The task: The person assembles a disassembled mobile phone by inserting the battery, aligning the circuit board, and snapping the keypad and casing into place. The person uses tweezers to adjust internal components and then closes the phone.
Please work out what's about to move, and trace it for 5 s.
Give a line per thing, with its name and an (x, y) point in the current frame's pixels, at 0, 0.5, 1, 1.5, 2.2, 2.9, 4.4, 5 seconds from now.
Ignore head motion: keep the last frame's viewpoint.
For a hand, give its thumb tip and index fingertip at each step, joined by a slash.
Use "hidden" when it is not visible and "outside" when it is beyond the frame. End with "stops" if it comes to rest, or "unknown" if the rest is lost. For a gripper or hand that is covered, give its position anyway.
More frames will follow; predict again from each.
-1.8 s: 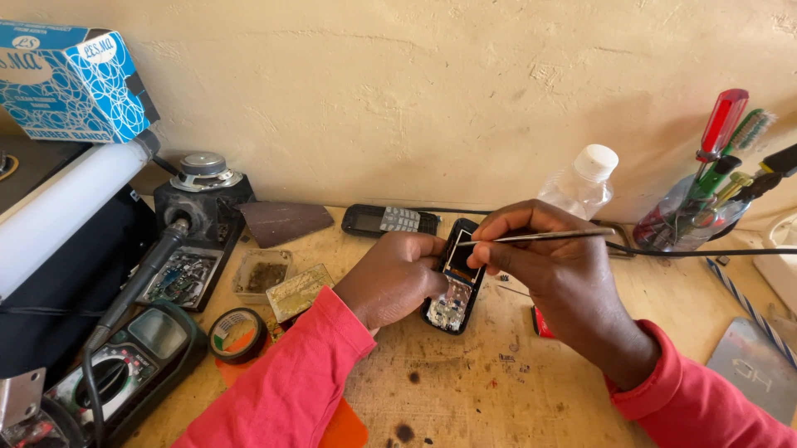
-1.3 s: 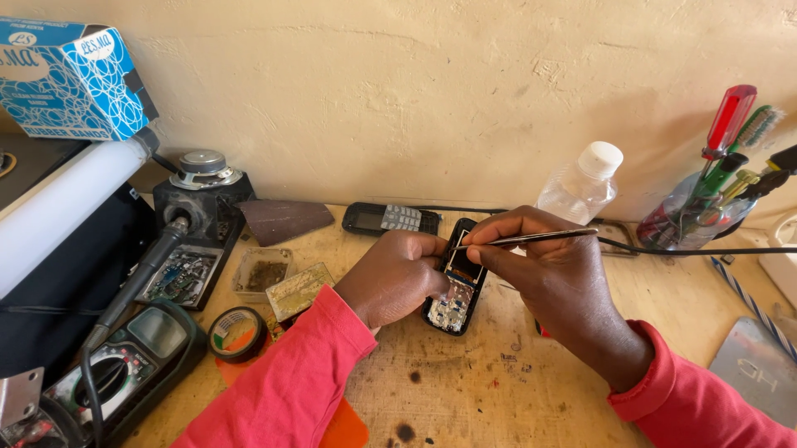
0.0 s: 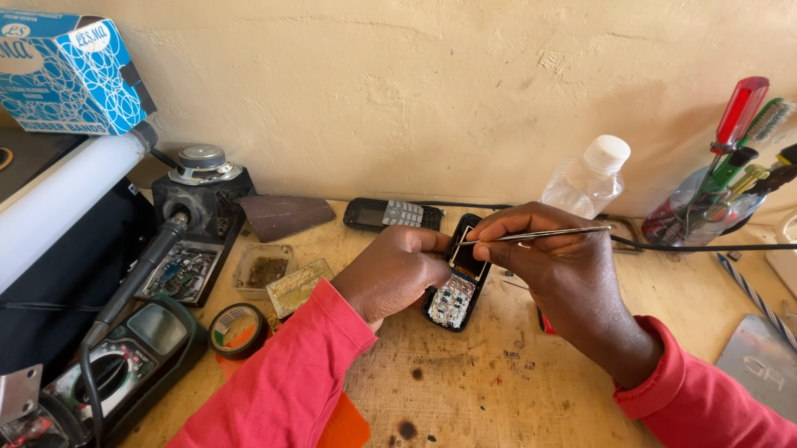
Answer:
left hand: (445, 274)/(480, 262) (456, 249)/(424, 262) (448, 253)/(414, 261) stops

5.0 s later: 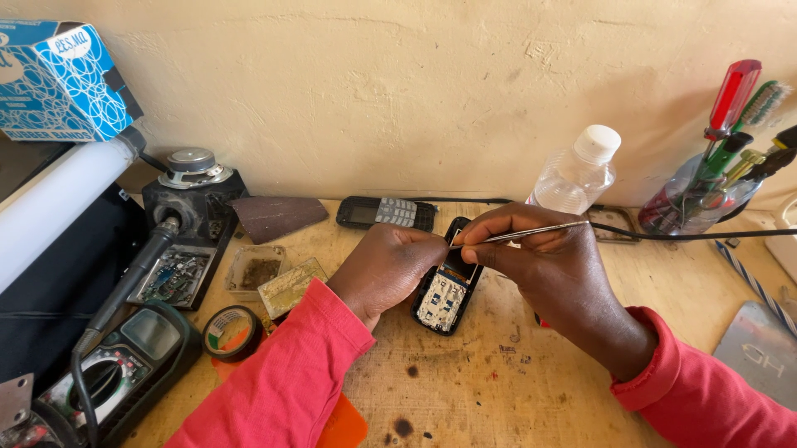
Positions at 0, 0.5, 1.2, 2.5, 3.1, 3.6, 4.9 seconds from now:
black mobile phone body: (450, 277) (447, 276) (448, 277) (448, 278) (428, 236) (352, 184) (379, 200)
metal tweezers: (519, 234) (516, 234) (518, 235) (521, 230) (496, 273) (479, 309) (479, 309)
rubber phone keypad: (396, 212) (396, 212) (396, 212) (396, 212) (396, 212) (396, 212) (437, 194)
left hand: (440, 254)/(404, 264) (440, 252)/(404, 266) (442, 252)/(405, 267) (443, 249)/(412, 267) (404, 205)/(417, 232) (319, 139)/(359, 154) (330, 152)/(377, 172)
right hand: (462, 250)/(466, 244) (460, 251)/(463, 243) (461, 250)/(464, 243) (463, 244)/(464, 238) (512, 289)/(491, 265) (451, 243)/(454, 247) (441, 204)/(446, 196)

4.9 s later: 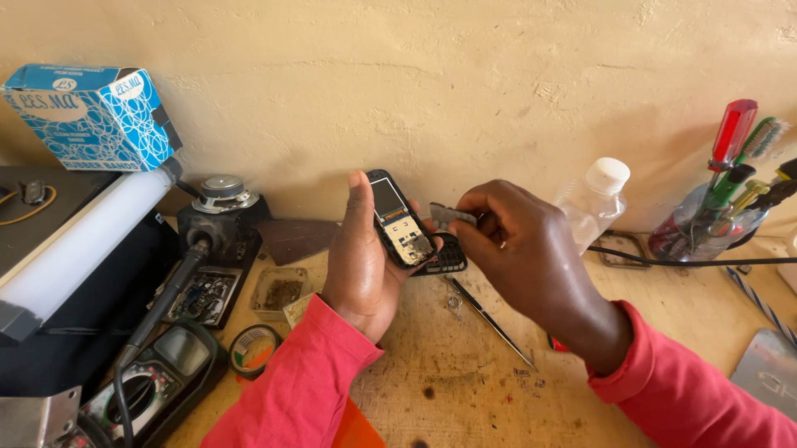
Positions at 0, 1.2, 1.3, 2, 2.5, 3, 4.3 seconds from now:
black mobile phone body: (397, 220) (412, 224) (411, 224) (412, 224) (419, 229) (419, 229) (327, 186)
rubber phone keypad: (452, 215) (419, 245) (418, 245) (421, 248) (426, 254) (427, 254) (350, 214)
black phone front casing: (431, 254) hidden hidden hidden hidden hidden (440, 211)
left hand: (353, 176)/(396, 194) (360, 180)/(410, 196) (360, 181)/(410, 195) (361, 179)/(432, 212) (375, 178)/(452, 226) (373, 179)/(449, 224) (265, 165)/(324, 153)
right hand: (456, 225)/(460, 218) (432, 257)/(425, 252) (433, 260)/(423, 255) (440, 263)/(430, 220) (444, 273)/(423, 227) (444, 272)/(422, 231) (478, 224)/(471, 215)

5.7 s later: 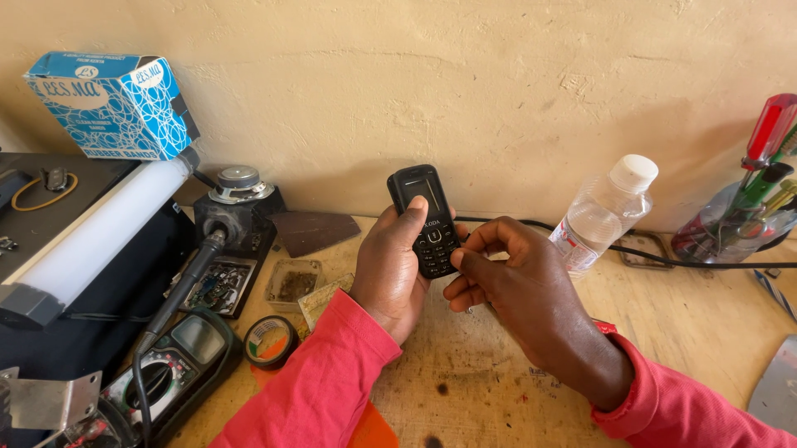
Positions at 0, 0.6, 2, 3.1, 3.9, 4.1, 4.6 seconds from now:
black mobile phone body: (427, 223) (453, 243) (462, 254) (466, 249) (433, 227) stops
rubber phone keypad: (436, 251) (450, 273) (458, 288) (459, 284) (454, 247) (454, 252) (452, 255)
black phone front casing: (425, 220) (453, 242) (464, 253) (466, 247) (441, 219) stops
left hand: (419, 200)/(444, 206) (451, 220)/(469, 232) (477, 250)/(487, 237) (467, 215)/(490, 232) (408, 206)/(445, 202) stops
right hand: (455, 252)/(468, 259) (466, 230)/(470, 181) (476, 226)/(473, 197) (485, 211)/(486, 186) (443, 262)/(459, 221) (433, 268)/(457, 217) (428, 276)/(452, 220)

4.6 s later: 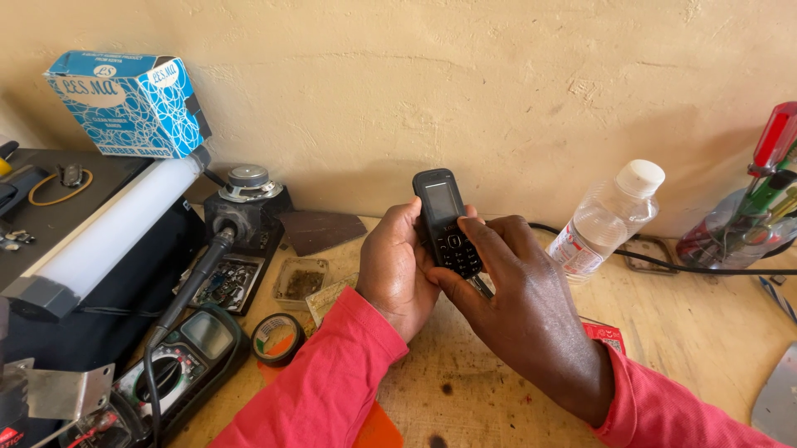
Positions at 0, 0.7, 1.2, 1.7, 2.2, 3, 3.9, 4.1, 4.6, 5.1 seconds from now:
rubber phone keypad: (458, 254) (462, 261) (472, 257) (479, 241) (476, 247) (471, 250) (465, 231) (466, 235) stops
black phone front casing: (448, 224) (447, 229) (453, 232) (455, 227) (449, 226) (441, 226) (466, 183) (487, 177) (474, 186) (467, 197)
left hand: (417, 201)/(452, 200) (440, 197)/(436, 173) (438, 197)/(440, 171) (429, 195)/(420, 180) (429, 191)/(420, 173) (433, 193)/(418, 167) (414, 176)/(413, 179) (440, 216)/(409, 168) (435, 212)/(419, 165) (429, 205)/(419, 164)
right hand: (434, 274)/(459, 218) (465, 244)/(463, 245) (467, 248)/(477, 244) (471, 241)/(481, 224) (485, 235)/(472, 219) (490, 232)/(466, 220) (472, 237)/(484, 198) (488, 225)/(492, 202) (471, 238)/(485, 205) (467, 243)/(485, 204)

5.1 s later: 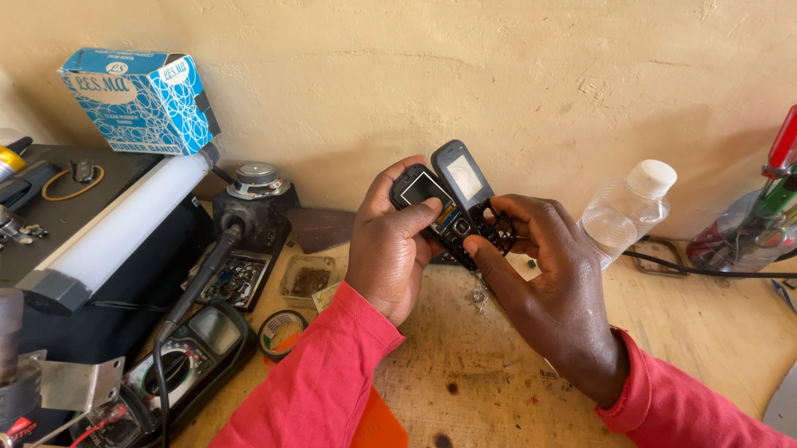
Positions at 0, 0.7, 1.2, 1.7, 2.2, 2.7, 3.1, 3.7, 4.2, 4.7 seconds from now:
black mobile phone body: (445, 215) (442, 218) (451, 233) (464, 254) (467, 257) (471, 258) (471, 257) (469, 265) (456, 252) (455, 248)
rubber phone keypad: (468, 236) (470, 240) (469, 258) (474, 285) (478, 288) (484, 289) (482, 288) (487, 290) (479, 272) (477, 268)
black phone front casing: (473, 195) (457, 211) (546, 174) (510, 200) (505, 209) (514, 204) (517, 203) (509, 206) (477, 236) (483, 226)
left hand: (435, 203)/(425, 163) (423, 207)/(419, 159) (429, 208)/(428, 179) (450, 224)/(463, 193) (452, 229)/(464, 198) (457, 231)/(469, 199) (457, 228)/(469, 197) (425, 194)/(460, 211) (382, 183)/(435, 206) (371, 180)/(440, 208)
right hand: (472, 242)/(491, 203) (459, 255)/(472, 211) (532, 223)/(516, 184) (471, 243)/(484, 229) (464, 250)/(483, 228) (466, 248)/(489, 228) (480, 232)/(490, 227) (473, 218)/(488, 245) (469, 302)/(499, 245) (466, 292)/(499, 244)

